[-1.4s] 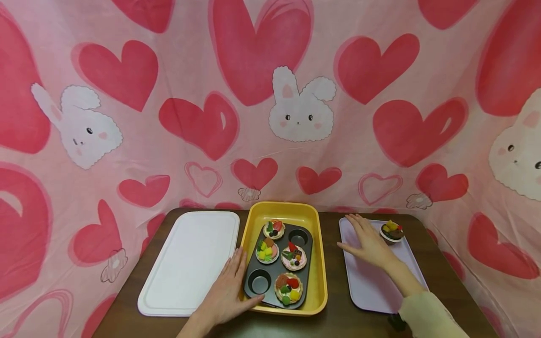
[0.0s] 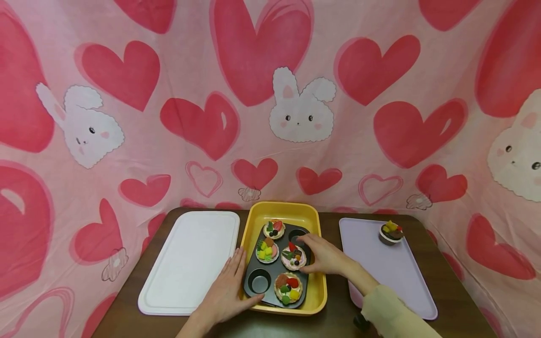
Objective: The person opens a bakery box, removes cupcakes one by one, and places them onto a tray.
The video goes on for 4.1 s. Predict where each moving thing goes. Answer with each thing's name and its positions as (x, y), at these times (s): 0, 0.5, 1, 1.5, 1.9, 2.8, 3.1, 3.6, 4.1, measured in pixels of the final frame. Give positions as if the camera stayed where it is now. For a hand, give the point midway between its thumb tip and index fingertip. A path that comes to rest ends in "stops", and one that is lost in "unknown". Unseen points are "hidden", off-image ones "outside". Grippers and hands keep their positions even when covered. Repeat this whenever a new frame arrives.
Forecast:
pink frosted cupcake with strawberry: (293, 257) (293, 257) (293, 257) (294, 256) (294, 258) (294, 256) (295, 254) (298, 252) (310, 246)
right hand: (298, 258) (292, 261) (292, 261) (293, 261) (292, 262) (291, 260) (293, 256) (296, 256) (308, 251)

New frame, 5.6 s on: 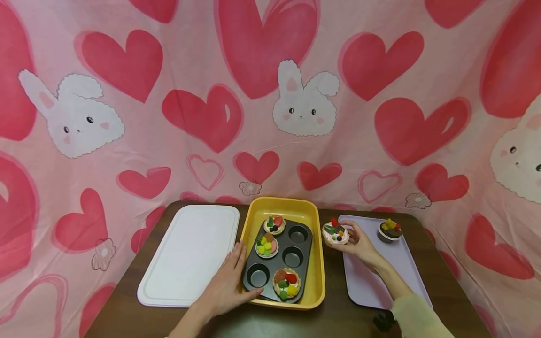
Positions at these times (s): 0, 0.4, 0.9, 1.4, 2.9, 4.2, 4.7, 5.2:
pink frosted cupcake with strawberry: (336, 234) (344, 231) (354, 226) stops
right hand: (338, 236) (347, 233) (357, 229) (360, 230) (360, 229) (314, 248) (294, 275) (284, 285)

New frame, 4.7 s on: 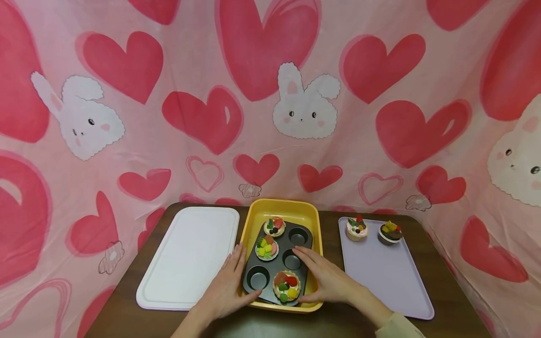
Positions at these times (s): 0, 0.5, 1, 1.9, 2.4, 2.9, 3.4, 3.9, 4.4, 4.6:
cream cupcake with red, yellow and green fruit: (287, 285) (287, 285) (287, 286) (289, 285) (290, 285) (291, 279) (292, 272) (294, 264) (295, 260) (298, 257)
right hand: (295, 278) (284, 288) (283, 290) (287, 291) (287, 289) (289, 286) (289, 278) (291, 267) (291, 262) (294, 259)

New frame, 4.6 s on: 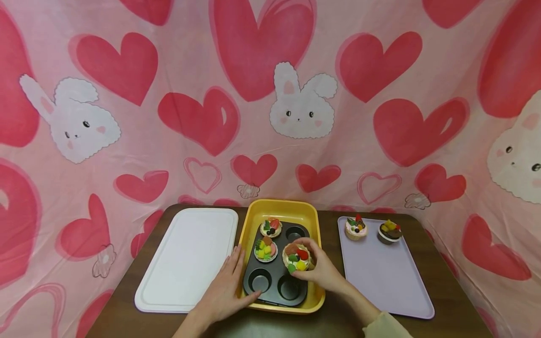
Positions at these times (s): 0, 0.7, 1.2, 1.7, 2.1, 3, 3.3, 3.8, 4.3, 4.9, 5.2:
cream cupcake with red, yellow and green fruit: (297, 258) (304, 251) (312, 248) (328, 248) (340, 248) (372, 253) (384, 255) (394, 256) stops
right hand: (293, 259) (305, 252) (314, 250) (330, 249) (342, 249) (375, 257) (387, 258) (399, 258) stops

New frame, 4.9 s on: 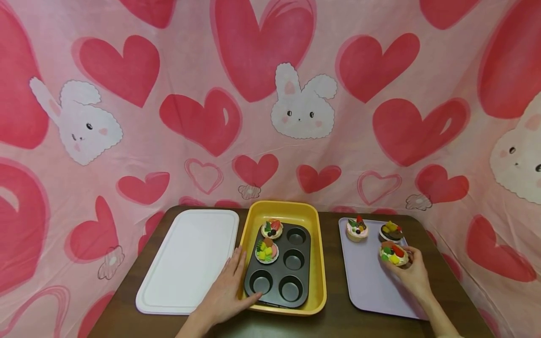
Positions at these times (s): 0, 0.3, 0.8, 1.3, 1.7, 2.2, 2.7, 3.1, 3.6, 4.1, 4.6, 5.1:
right hand: (399, 257) (400, 258) (401, 259) (395, 256) (374, 246) (346, 238) (316, 235) (299, 231) (286, 230) (274, 231) (269, 233) (271, 234)

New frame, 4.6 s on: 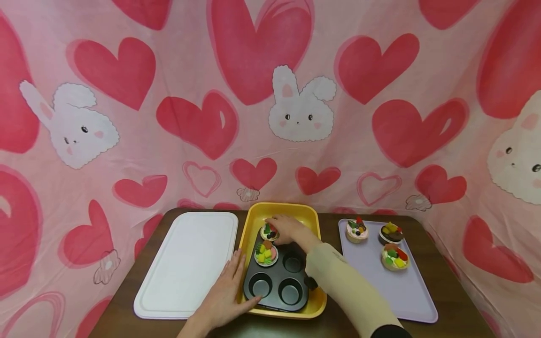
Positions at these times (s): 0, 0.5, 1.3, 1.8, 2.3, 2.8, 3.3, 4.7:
cream cupcake with pink fruit and blueberries: (270, 232) (270, 231) (270, 228) (270, 222) (273, 220) (277, 220) (285, 218) (350, 244)
right hand: (268, 235) (270, 237) (269, 235) (267, 227) (270, 224) (274, 220) (286, 220) (354, 246)

